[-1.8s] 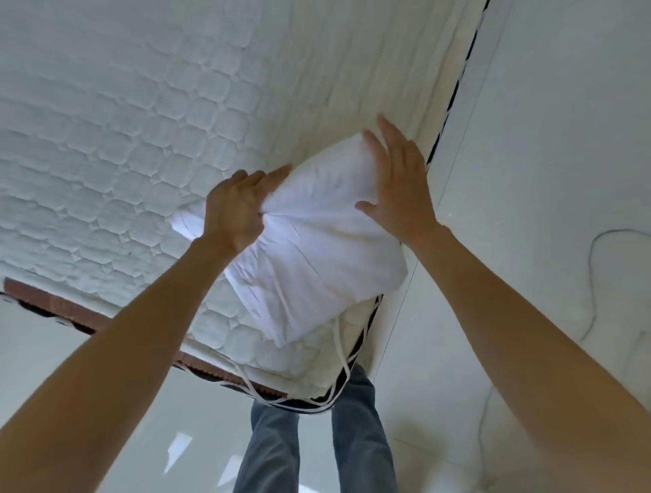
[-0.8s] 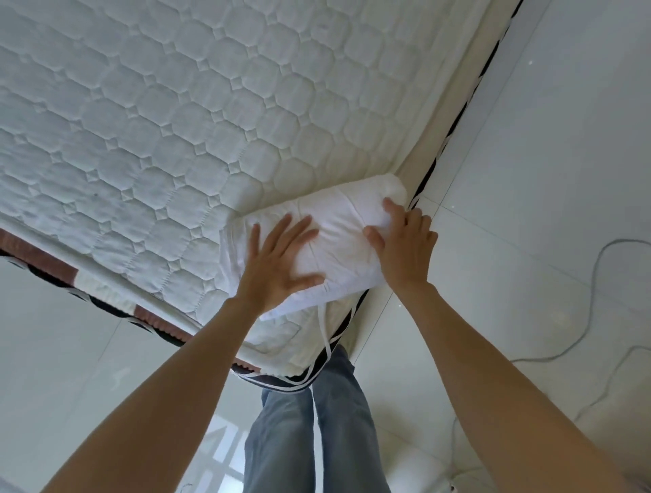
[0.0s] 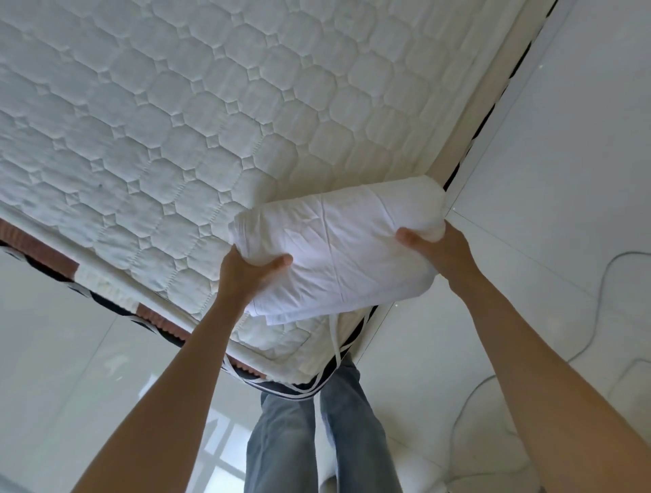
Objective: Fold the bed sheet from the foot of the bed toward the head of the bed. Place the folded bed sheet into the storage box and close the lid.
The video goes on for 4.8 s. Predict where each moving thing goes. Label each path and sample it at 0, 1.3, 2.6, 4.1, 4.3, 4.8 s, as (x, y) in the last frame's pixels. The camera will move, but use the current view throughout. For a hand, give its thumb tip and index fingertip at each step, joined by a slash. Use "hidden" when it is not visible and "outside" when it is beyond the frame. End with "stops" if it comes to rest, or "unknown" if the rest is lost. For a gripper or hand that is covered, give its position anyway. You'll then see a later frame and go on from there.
folded white bed sheet: (338, 247) outside outside outside outside outside
left hand: (290, 255)/(252, 241) outside outside outside outside outside
right hand: (397, 232)/(414, 221) outside outside outside outside outside

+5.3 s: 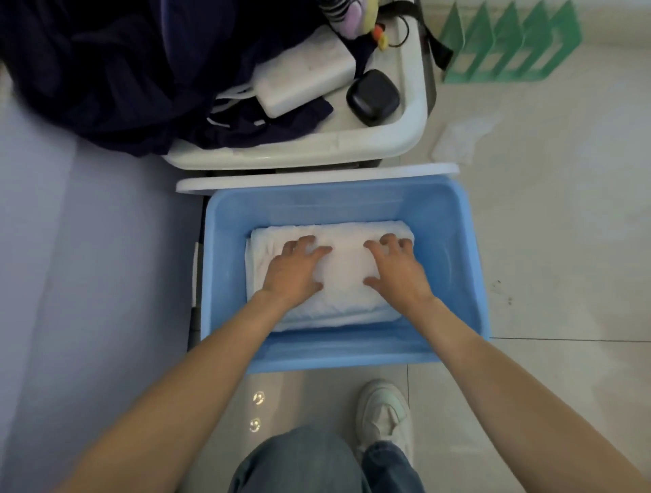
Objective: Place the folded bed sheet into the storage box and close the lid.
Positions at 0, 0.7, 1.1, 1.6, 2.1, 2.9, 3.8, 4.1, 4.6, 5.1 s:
blue plastic storage box: (343, 274) (343, 274) (343, 274) (343, 274) (330, 286) (362, 292) (389, 296) (380, 298) (335, 286) (334, 289)
white box lid with gray handle: (317, 178) (327, 166) (349, 267) (344, 273) (334, 274) (369, 278) (390, 279) (383, 279) (336, 266) (335, 268)
left hand: (321, 280)/(331, 243) (272, 173)/(280, 154) (299, 360)/(329, 294) (308, 377)/(334, 320) (424, 319)/(410, 249) (394, 280)/(397, 252) (276, 278)/(241, 245) (365, 299)/(350, 246) (322, 290)/(302, 240) (316, 292)/(297, 248)
right hand: (367, 277)/(369, 241) (438, 151)/(434, 154) (458, 343)/(467, 314) (434, 328)/(447, 292) (466, 294)/(504, 270) (461, 289)/(475, 257) (375, 295)/(377, 256) (400, 304)/(419, 255) (342, 294)/(360, 246) (353, 288)/(367, 248)

